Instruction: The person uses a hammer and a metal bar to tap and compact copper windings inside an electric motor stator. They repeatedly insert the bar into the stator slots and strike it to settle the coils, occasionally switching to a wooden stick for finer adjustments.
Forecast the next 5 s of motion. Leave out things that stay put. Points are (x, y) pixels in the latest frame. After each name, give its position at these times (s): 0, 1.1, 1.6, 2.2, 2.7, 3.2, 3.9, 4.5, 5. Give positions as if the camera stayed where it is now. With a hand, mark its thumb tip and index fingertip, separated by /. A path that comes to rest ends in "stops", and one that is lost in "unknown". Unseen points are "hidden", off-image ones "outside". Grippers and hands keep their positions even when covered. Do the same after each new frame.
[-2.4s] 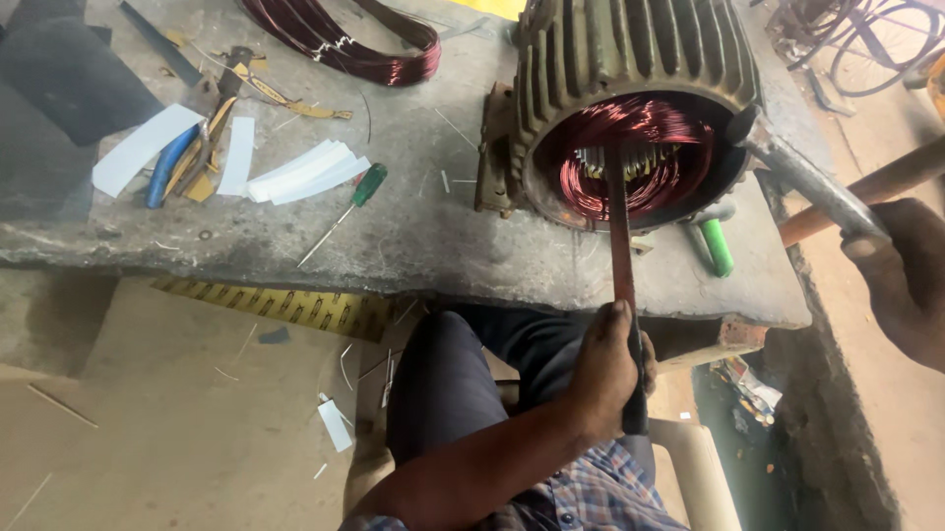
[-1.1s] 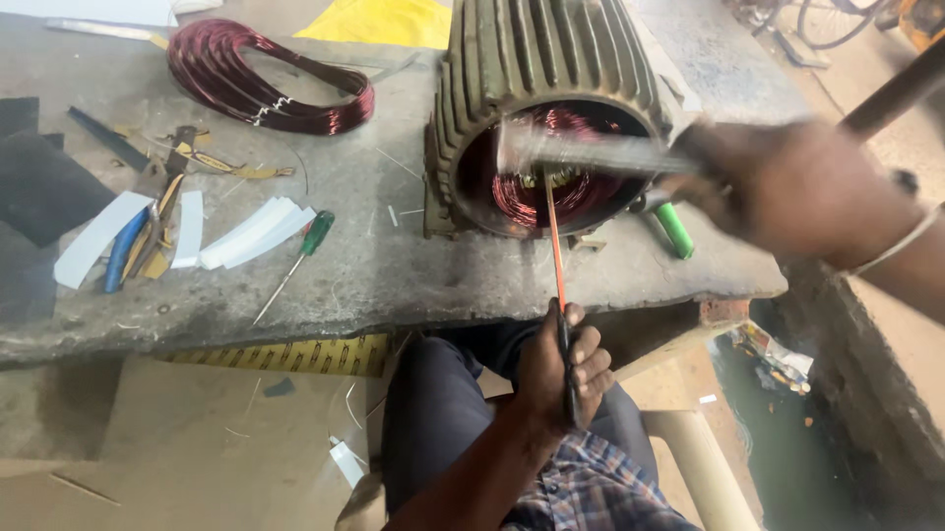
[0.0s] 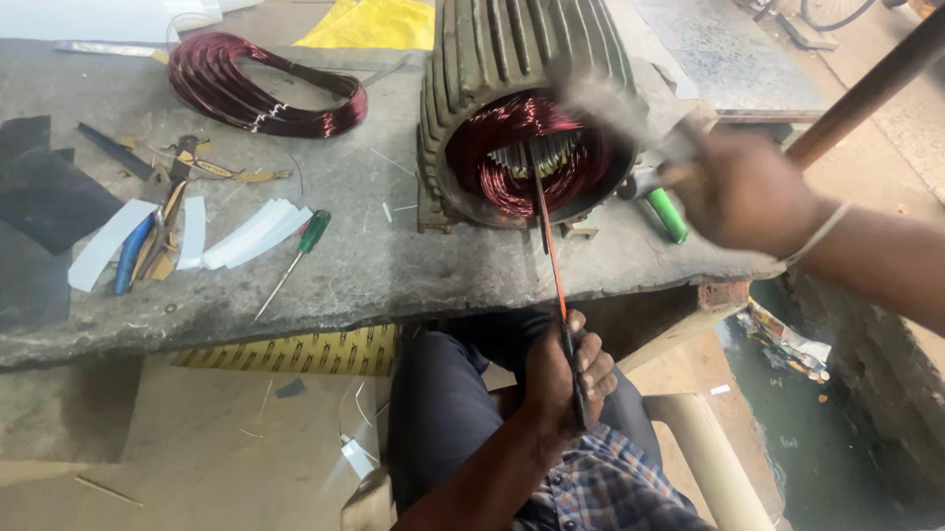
orange hacksaw blade with black taped handle: (558, 283) (550, 271) (553, 288) (541, 318) (549, 376) (613, 298) (621, 300) stops
long steel bolt: (679, 155) (711, 195) (702, 198) (670, 217) (722, 322) (666, 316) stops
thin wooden stick: (542, 224) (542, 224) (542, 224) (542, 224) (542, 224) (542, 224) (540, 217) (558, 269) (550, 268)
left hand: (560, 312)/(577, 328) (542, 279)/(563, 293) (554, 312)/(571, 325) (525, 366)/(546, 384) (472, 521)/(471, 495) (624, 341)/(614, 339) (534, 234)/(543, 192) (560, 320)/(558, 280) (555, 246)/(546, 209)
right hand: (654, 182)/(666, 162) (647, 210)/(684, 194) (656, 204)/(676, 178) (653, 238)/(674, 216) (712, 325)/(693, 329) (669, 314)/(655, 331) (674, 304)/(655, 315) stops

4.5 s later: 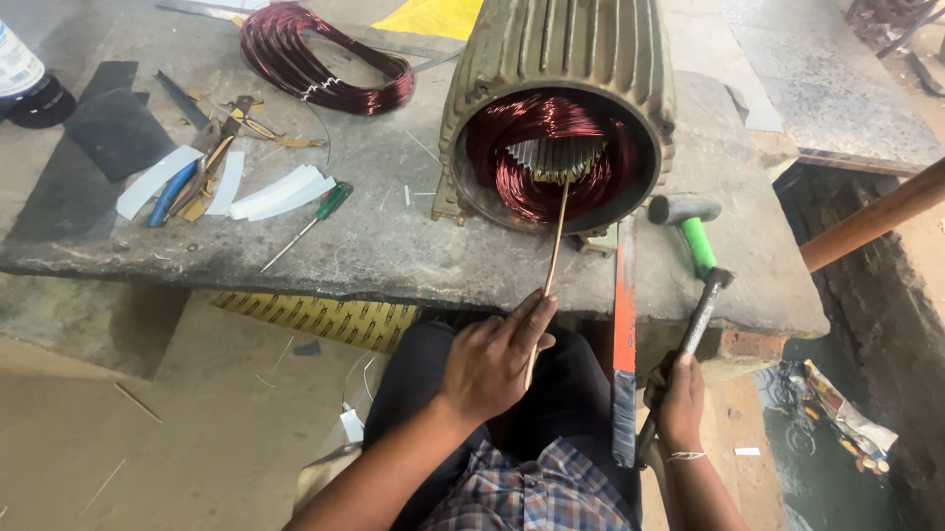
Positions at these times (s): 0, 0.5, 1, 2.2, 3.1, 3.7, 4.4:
orange hacksaw blade with black taped handle: (625, 330) (625, 330) (625, 330) (625, 330) (618, 324) (448, 412) (556, 286)
long steel bolt: (684, 361) (683, 359) (682, 361) (684, 355) (684, 360) (684, 359) (909, 256)
thin wooden stick: (549, 283) (548, 282) (560, 283) (557, 238) stops
left hand: (547, 336)/(551, 295) (562, 261)/(560, 220) (579, 217)/(579, 169) (567, 220)/(577, 182) (615, 371)/(617, 355) (369, 521)/(370, 492) (557, 298)/(573, 326)
right hand: (686, 349)/(665, 359) (686, 347)/(666, 360) (683, 352)/(665, 365) (684, 336)/(665, 354) (683, 339)/(668, 357) (689, 348)/(668, 364) (883, 257)/(889, 271)

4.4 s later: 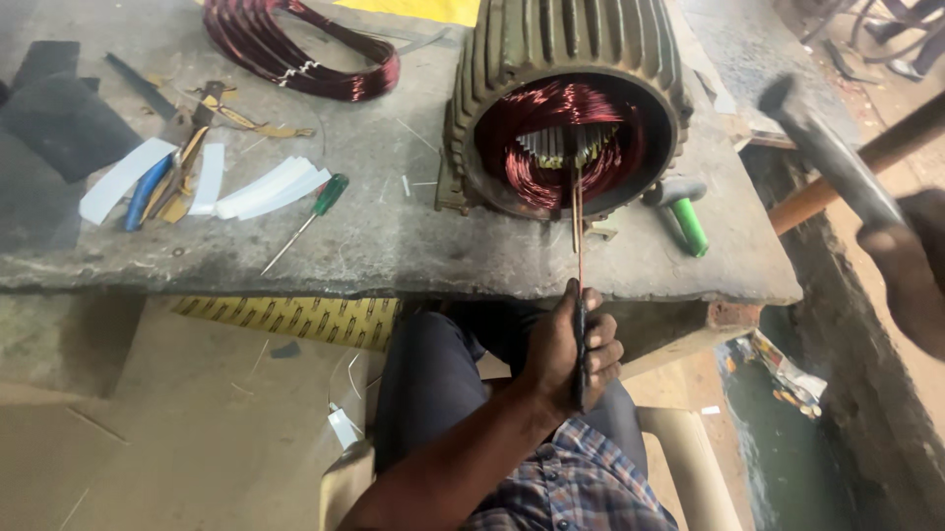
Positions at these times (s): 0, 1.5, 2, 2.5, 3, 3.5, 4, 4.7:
orange hacksaw blade with black taped handle: (579, 268) (580, 287) (581, 321) (578, 337) (566, 331) (575, 340) stops
long steel bolt: (886, 224) (748, 210) (735, 220) (756, 193) (773, 160) (764, 167) (754, 137) (716, 218)
left hand: (571, 281)/(591, 306) (575, 311)/(592, 325) (582, 354)/(595, 369) (568, 373)/(590, 396) (556, 364)/(579, 390) (562, 374)/(582, 398) stops
right hand: (866, 226)/(867, 238) (677, 203)/(704, 193) (662, 226)/(684, 189) (681, 204)/(706, 179) (716, 178)/(769, 147) (705, 187)/(755, 150) (705, 169)/(748, 133) (648, 201)/(674, 181)

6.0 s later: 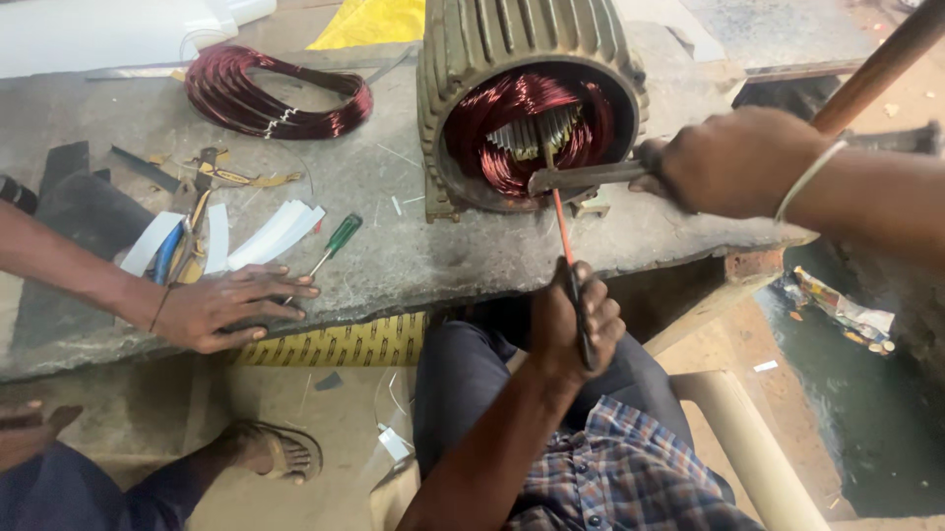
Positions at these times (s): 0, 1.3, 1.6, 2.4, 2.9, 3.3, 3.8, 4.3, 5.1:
orange hacksaw blade with black taped handle: (565, 243) (388, 426) (408, 297) (407, 240) stops
long steel bolt: (723, 159) (668, 300) (658, 299) (666, 296) stops
thin wooden stick: (558, 197) (558, 197) (558, 197) (559, 204) (568, 239) (573, 237) (574, 236) (565, 191) (566, 189)
left hand: (565, 262)/(584, 278) (367, 526)/(373, 529) (423, 353)/(404, 351) (584, 226)/(565, 178) (601, 311)/(576, 255) (606, 306)/(584, 253) (605, 304)/(582, 253) (586, 213)/(564, 167) (586, 200)/(563, 152)
right hand: (657, 168)/(659, 151) (670, 297)/(660, 315) (658, 293)/(649, 312) (671, 284)/(655, 308) stops

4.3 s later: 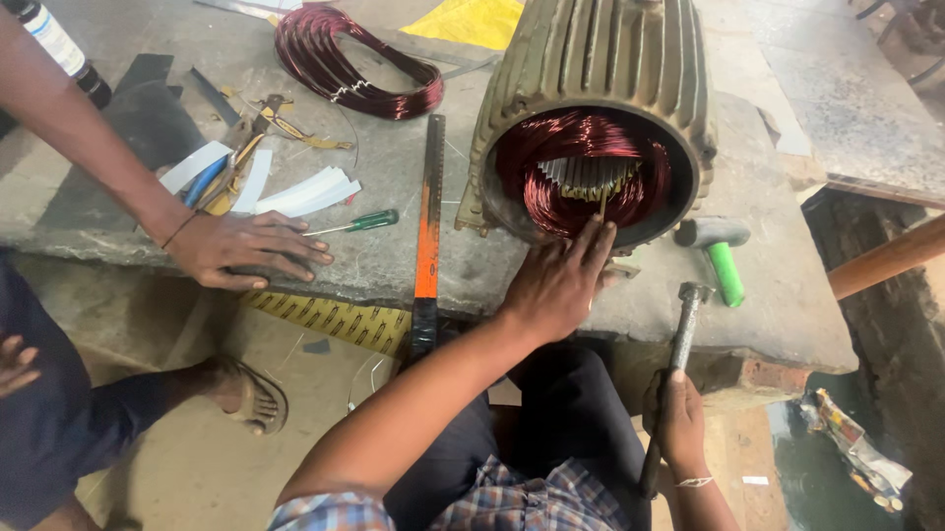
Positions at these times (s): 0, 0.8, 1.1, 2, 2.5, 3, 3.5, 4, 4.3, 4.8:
orange hacksaw blade with black taped handle: (428, 243) (428, 243) (428, 243) (417, 325) (429, 410) (514, 338) (505, 330) (530, 318) (568, 314) (584, 317)
long steel bolt: (673, 383) (677, 378) (674, 378) (662, 377) (663, 381) (878, 495) (818, 510) (783, 369) (784, 395) (781, 333)
left hand: (613, 275)/(606, 222) (618, 262)/(609, 207) (563, 278)/(588, 224) (407, 385)/(413, 391) (342, 518)/(348, 498) (489, 357)/(502, 399) (486, 356)/(495, 384) (509, 328)/(531, 357) (548, 328)/(574, 359) (570, 340)/(592, 370)
right hand: (681, 371)/(658, 395) (684, 367)/(659, 389) (682, 368)/(659, 390) (665, 370)/(644, 395) (669, 374)/(646, 390) (820, 413)/(786, 421) (821, 415)/(794, 441) (772, 390)/(732, 375) (773, 403)/(771, 395) (756, 333)/(763, 320)

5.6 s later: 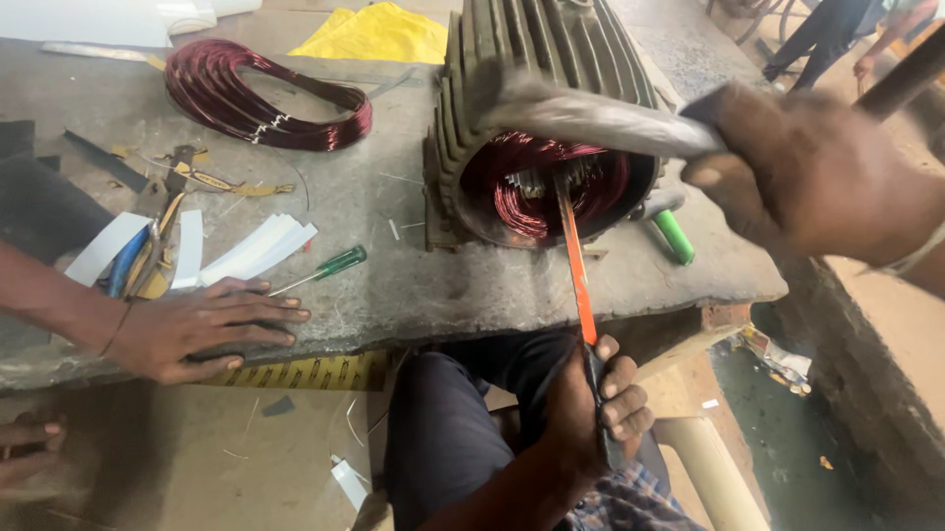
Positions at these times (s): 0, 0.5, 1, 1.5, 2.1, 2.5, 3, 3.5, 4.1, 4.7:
orange hacksaw blade with black taped handle: (583, 305) (595, 338) (591, 363) (594, 343) (591, 323) (584, 293) (581, 286) (595, 315) (496, 399) (366, 361)
long steel bolt: (723, 145) (741, 149) (735, 161) (739, 223) (736, 219) (749, 144) (815, 172) (710, 170) (751, 309) (641, 347)
left hand: (587, 338)/(607, 356) (598, 374)/(624, 396) (585, 397)/(615, 428) (594, 373)/(619, 398) (593, 338)/(608, 355) (584, 307)/(605, 329) (582, 299)/(600, 322) (604, 335)/(617, 353) (462, 500)/(478, 528) (361, 457)/(355, 454)
right hand: (676, 188)/(687, 157) (693, 188)/(700, 163) (702, 196)/(732, 162) (683, 222)/(692, 191) (682, 239)/(699, 211) (704, 210)/(712, 177) (685, 210)/(705, 182) (683, 208)/(702, 184) (748, 325)/(720, 320) (642, 340)/(631, 360)

